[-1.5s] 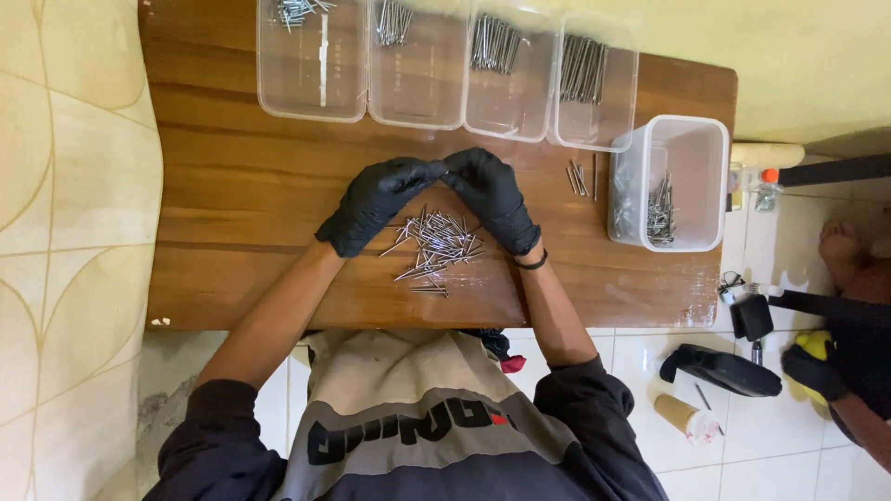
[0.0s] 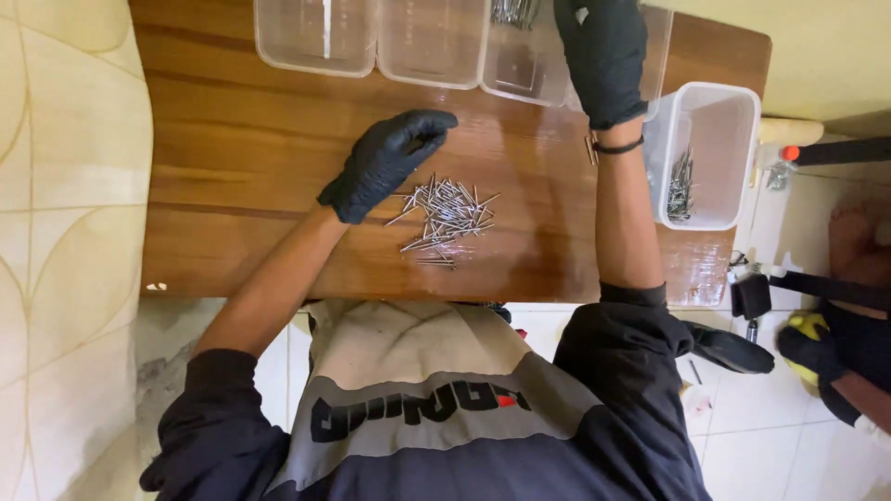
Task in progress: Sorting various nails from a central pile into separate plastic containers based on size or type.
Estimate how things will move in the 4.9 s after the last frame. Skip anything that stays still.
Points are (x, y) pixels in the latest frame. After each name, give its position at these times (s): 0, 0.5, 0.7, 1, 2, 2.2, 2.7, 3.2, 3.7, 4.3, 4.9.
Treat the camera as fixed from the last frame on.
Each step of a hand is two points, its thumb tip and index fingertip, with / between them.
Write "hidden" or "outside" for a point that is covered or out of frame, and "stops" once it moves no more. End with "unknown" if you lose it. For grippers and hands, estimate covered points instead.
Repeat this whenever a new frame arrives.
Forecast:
steel nail: hidden hidden hidden hidden hidden (428, 210) (451, 130) (453, 136) outside hidden hidden

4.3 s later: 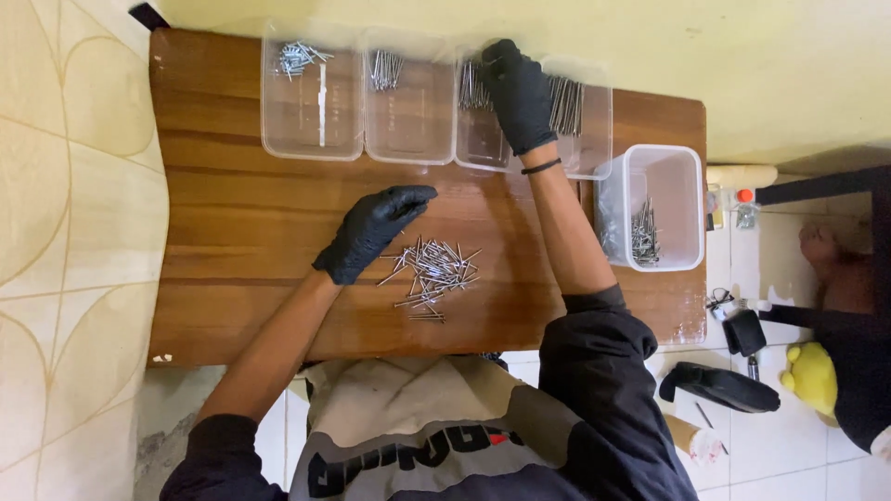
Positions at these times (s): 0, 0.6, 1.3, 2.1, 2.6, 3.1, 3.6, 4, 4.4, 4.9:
steel nail: hidden hidden (390, 274) (382, 280) (393, 263) (429, 195) (428, 200) (430, 203) (443, 203) (475, 58)
right hand: (483, 61)/(486, 58) (476, 56)/(476, 61) (484, 74)/(489, 101) (392, 279)/(391, 277) (405, 261)/(397, 253) (430, 201)/(432, 191) (431, 203)/(431, 194) (428, 205)/(431, 196) (437, 210)/(440, 196) (470, 66)/(475, 53)

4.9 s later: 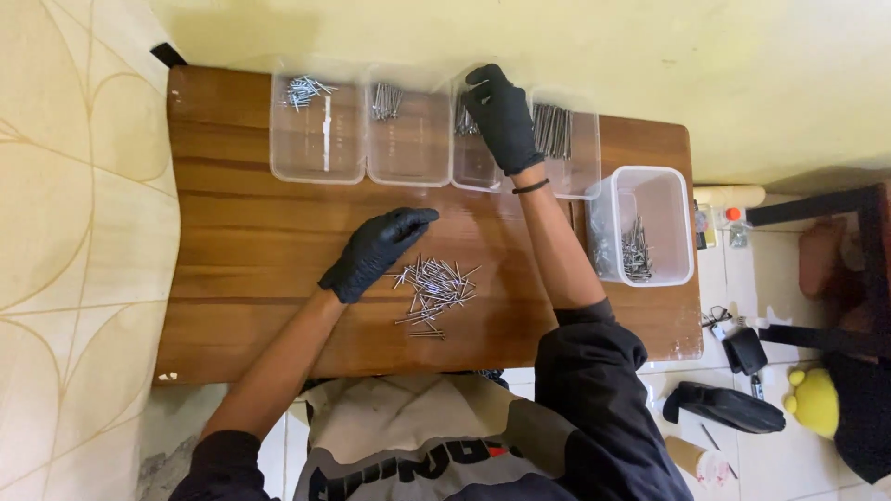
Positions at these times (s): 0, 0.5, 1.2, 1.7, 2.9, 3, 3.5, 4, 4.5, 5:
steel nail: hidden hidden hidden hidden (432, 203) (429, 209) (430, 216) (464, 196) hidden hidden
left hand: (423, 232)/(433, 214) (422, 228)/(433, 217) (421, 220)/(426, 208) (421, 222)/(428, 209) (425, 220)/(428, 193) (425, 220)/(430, 195) (425, 224)/(431, 207) (429, 223)/(437, 203) (422, 231)/(431, 211) (421, 232)/(429, 212)
right hand: (466, 95)/(470, 84) (484, 92)/(484, 84) (431, 270)/(433, 263) (422, 281)/(423, 280) (429, 213)/(437, 199) (429, 218)/(434, 206) (430, 219)/(437, 210) (463, 190)/(468, 181) (497, 93)/(500, 94) (497, 93)/(498, 95)

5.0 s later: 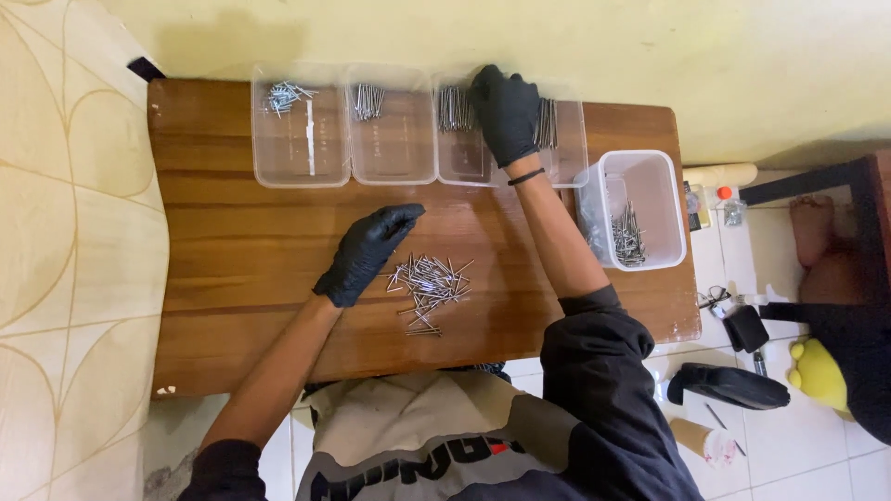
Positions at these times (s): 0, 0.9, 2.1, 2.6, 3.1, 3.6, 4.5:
steel nail: hidden hidden (433, 201) (422, 216) (427, 218) (491, 142) hidden
right hand: (479, 85)/(480, 87) (443, 266)/(447, 261) (436, 214)/(437, 206) (422, 223)/(426, 215) (422, 223)/(425, 213) (493, 128)/(499, 120) (486, 94)/(486, 96)

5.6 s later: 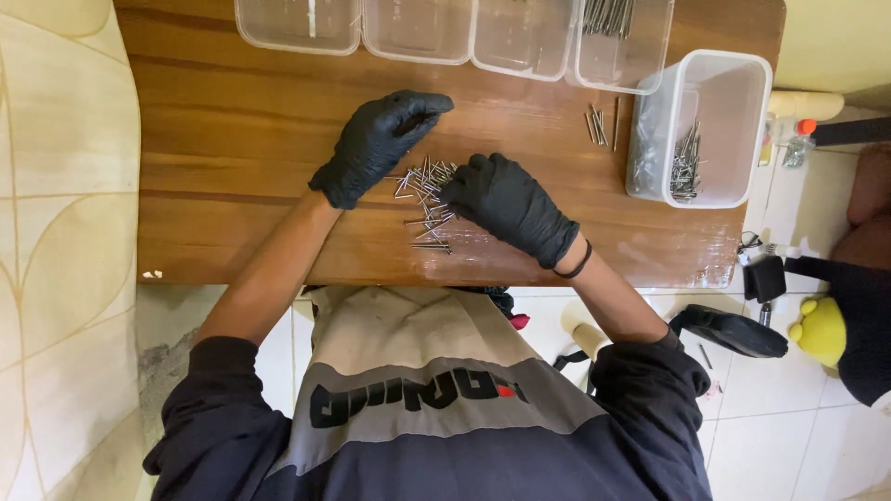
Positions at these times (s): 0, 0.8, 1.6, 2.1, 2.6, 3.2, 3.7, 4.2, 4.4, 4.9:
steel nail: hidden (447, 102) (451, 112) (460, 119) outside hidden hidden hidden hidden hidden
right hand: (449, 204)/(459, 198) (451, 119)/(455, 101) (453, 120)/(457, 104) (453, 126)/(459, 112) outside outside outside (478, 165)/(472, 174) (452, 207)/(447, 203) (463, 195)/(452, 201)

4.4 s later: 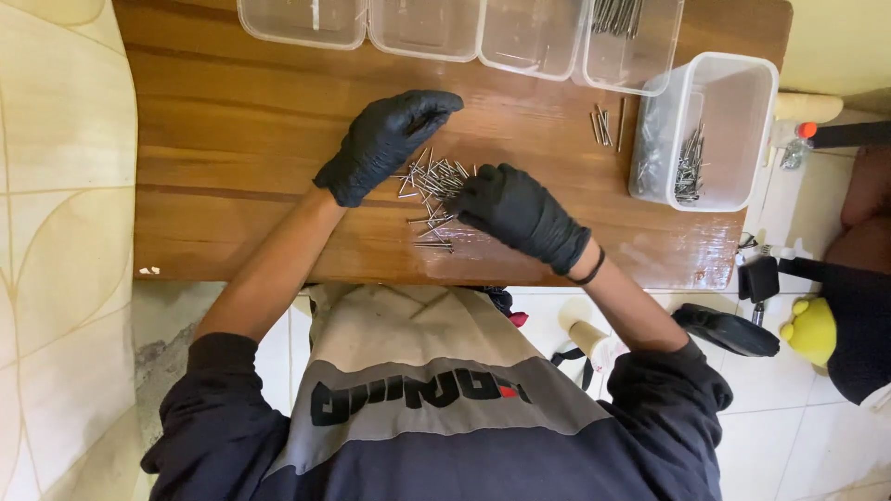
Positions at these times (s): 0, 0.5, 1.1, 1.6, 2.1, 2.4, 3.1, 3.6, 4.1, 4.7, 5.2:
steel nail: hidden hidden (455, 108) (457, 112) (460, 113) (458, 116) outside hidden hidden hidden hidden
right hand: (456, 208)/(452, 204) (467, 196)/(456, 202) (458, 128)/(465, 101) (453, 123)/(458, 109) (454, 119)/(461, 106) (453, 120)/(458, 107) outside outside outside (458, 169)/(458, 161) (455, 189)/(459, 196)

